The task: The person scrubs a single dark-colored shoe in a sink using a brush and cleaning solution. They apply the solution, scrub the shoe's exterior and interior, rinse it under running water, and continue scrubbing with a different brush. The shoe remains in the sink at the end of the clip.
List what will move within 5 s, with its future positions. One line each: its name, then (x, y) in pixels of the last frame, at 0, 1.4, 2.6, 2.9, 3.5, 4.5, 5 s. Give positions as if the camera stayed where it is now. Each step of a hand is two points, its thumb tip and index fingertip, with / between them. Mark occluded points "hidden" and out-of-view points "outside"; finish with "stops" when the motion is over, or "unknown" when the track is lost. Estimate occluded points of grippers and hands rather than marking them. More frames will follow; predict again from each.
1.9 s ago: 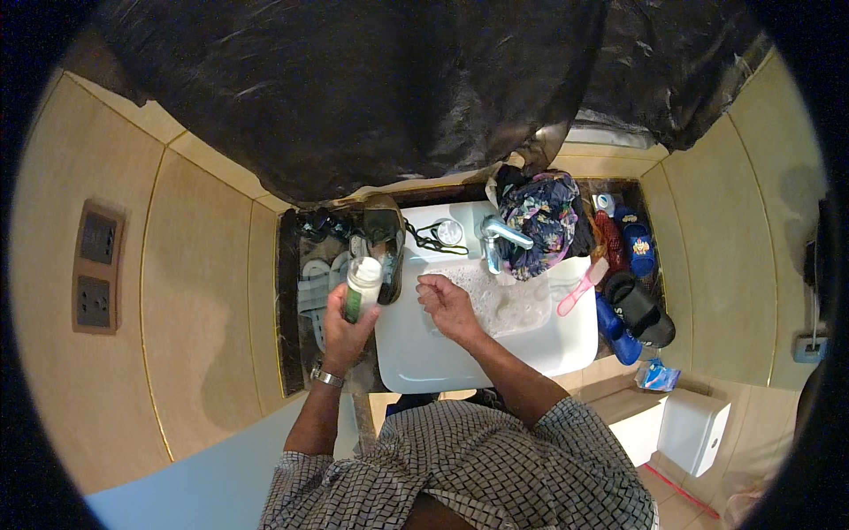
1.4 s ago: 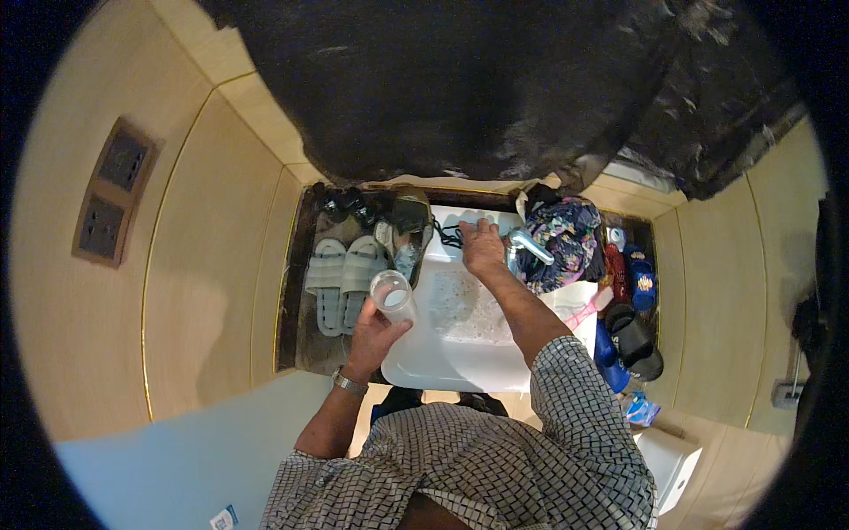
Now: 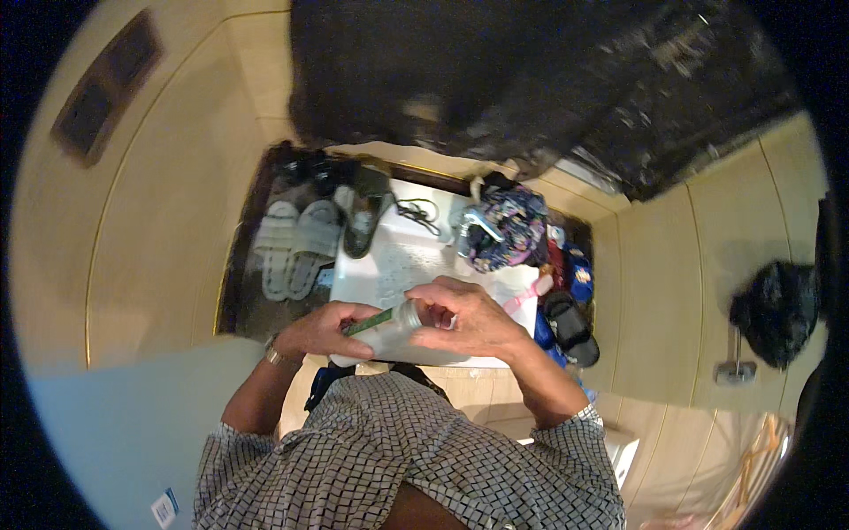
small clear bottle with green label: (378, 323) (532, 316) (573, 231) (568, 229) (575, 232) stops
round silver bottle cap: (413, 315) (565, 311) (581, 225) (577, 224) (588, 228) stops
left hand: (370, 357)/(386, 322) (533, 339)/(537, 296) (391, 356)/(366, 332) (393, 359)/(369, 333) (370, 316)/(348, 297) (372, 262)/(356, 242) (373, 260)/(357, 241)
right hand: (419, 339)/(412, 297) (552, 330)/(565, 293) (570, 228)/(589, 225) (565, 225)/(589, 218) (588, 241)/(598, 237) (384, 241)/(376, 211) (389, 259)/(369, 231)

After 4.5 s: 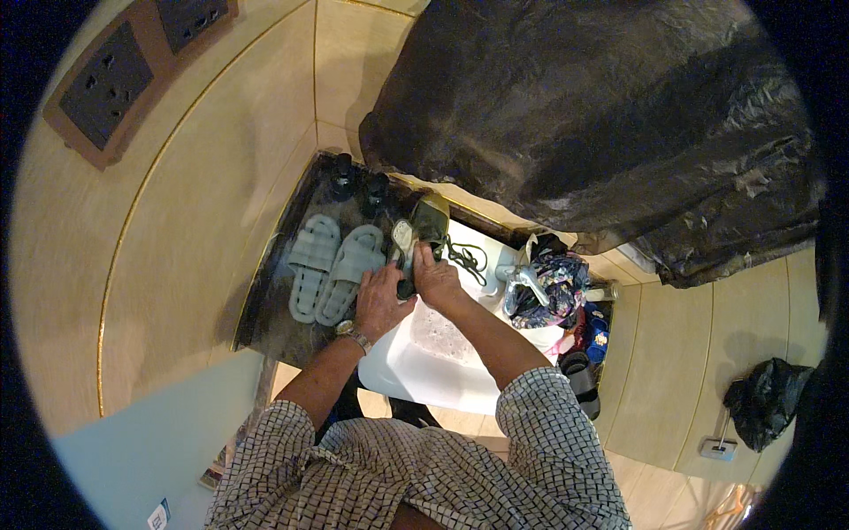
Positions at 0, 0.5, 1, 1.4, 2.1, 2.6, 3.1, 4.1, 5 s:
dark olive canvas shoe: (419, 238) (420, 238) (419, 237) (421, 238) (423, 237) (395, 296) (444, 308) (421, 315) (418, 310)
left hand: (412, 299)/(400, 276) (413, 297)/(400, 274) (413, 296)/(399, 273) (417, 299)/(401, 275) (417, 298)/(403, 276) (362, 260)/(400, 265) (411, 279)/(446, 283) (394, 287)/(422, 287) (385, 283)/(412, 284)
right hand: (424, 276)/(421, 244) (427, 296)/(412, 264) (425, 289)/(415, 261) (426, 264)/(426, 239) (429, 289)/(425, 265) (411, 344)/(406, 329) (422, 369)/(443, 333) (399, 350)/(412, 313) (389, 360)/(398, 312)

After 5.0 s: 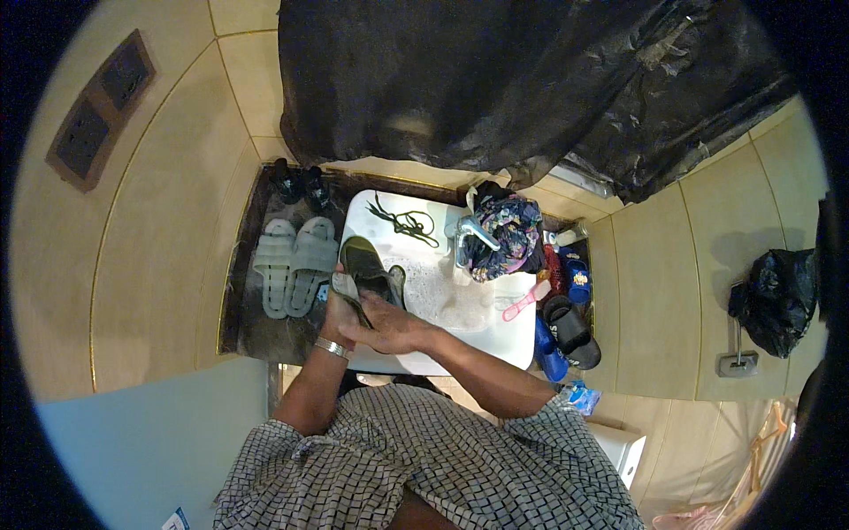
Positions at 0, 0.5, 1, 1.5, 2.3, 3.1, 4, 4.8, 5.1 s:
dark olive canvas shoe: (370, 280) (371, 268) (379, 281) (373, 290) (368, 284) (355, 291) (363, 290) stops
left hand: (341, 264)/(366, 260) (338, 253)/(365, 246) (338, 233)/(368, 235) (340, 238)/(358, 236) (323, 241)/(348, 233) (318, 246)/(341, 243) (330, 249)/(360, 249) (337, 240)/(362, 240) (332, 240)/(361, 241)
right hand: (338, 323)/(351, 284) (338, 312)/(348, 274) (338, 266)/(346, 263) (328, 273)/(356, 265) (323, 298)/(342, 257) (320, 336)/(336, 290) (326, 326)/(348, 289) (332, 335)/(352, 289) (329, 324)/(350, 282)

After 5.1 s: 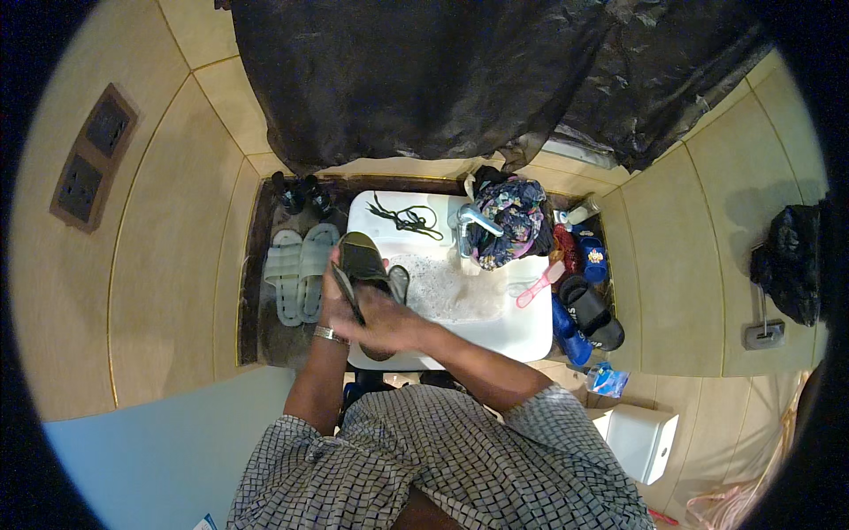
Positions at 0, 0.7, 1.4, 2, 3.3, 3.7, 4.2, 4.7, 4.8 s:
dark olive canvas shoe: (367, 286) (382, 296) (354, 265) (373, 272) (392, 286) (395, 299) (377, 294) (381, 296) (392, 306)
left hand: (330, 246)/(359, 243) (331, 246)/(353, 239) (296, 204)/(344, 189) (323, 212)/(364, 190) (349, 265)/(382, 251) (352, 275)/(381, 263) (340, 281)/(368, 271) (345, 279)/(370, 267) (351, 278)/(375, 265)
right hand: (331, 328)/(351, 285) (326, 306)/(355, 278) (428, 323)/(426, 296) (400, 309)/(411, 316) (359, 308)/(377, 256) (351, 326)/(379, 272) (342, 352)/(369, 302) (339, 337)/(365, 280) (343, 312)/(371, 261)

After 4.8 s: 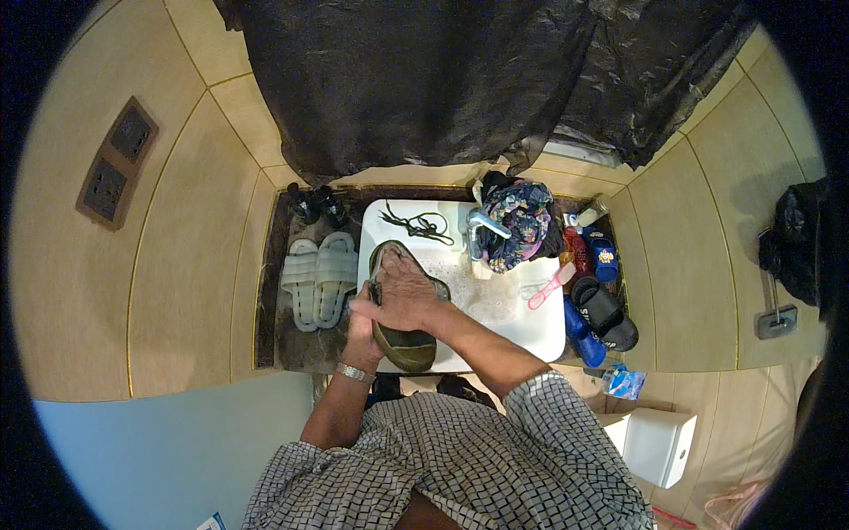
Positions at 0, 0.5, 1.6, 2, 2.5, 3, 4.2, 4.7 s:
dark olive canvas shoe: (405, 307) (414, 302) (406, 293) (389, 296) (389, 305) (361, 324) (298, 374) (297, 377)
left hand: (366, 281)/(388, 269) (370, 274)/(398, 264) (373, 280)/(402, 272) (359, 281)/(386, 274) (358, 290)/(383, 285) (326, 310)/(351, 300) (263, 362)/(284, 348) (265, 361)/(288, 348)
right hand: (357, 312)/(384, 264) (370, 308)/(398, 256) (377, 346)/(395, 297) (357, 348)/(381, 299) (349, 342)/(374, 296) (361, 330)/(364, 318) (342, 280)/(348, 277) (351, 272)/(358, 261)

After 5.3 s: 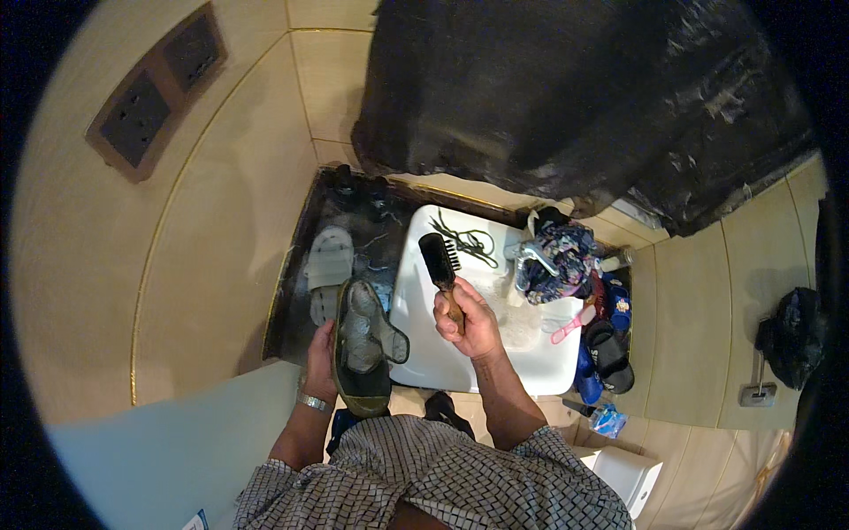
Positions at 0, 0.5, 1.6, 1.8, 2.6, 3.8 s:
dark olive canvas shoe: (365, 344) (447, 342) (458, 345) (461, 342) (469, 344) (483, 335)
wooden brush with black bristles: (443, 274) (530, 314) (502, 328) (493, 339) (510, 350) (492, 334)
left hand: (327, 320)/(354, 314) (425, 310)/(454, 311) (456, 320)/(467, 319) (454, 307)/(472, 314) (466, 315)/(489, 315) (415, 304)/(474, 293)
right hand: (460, 288)/(444, 279) (546, 325)/(536, 318) (519, 330)/(516, 321) (513, 340)/(506, 329) (527, 350)/(518, 342) (494, 339)/(493, 347)

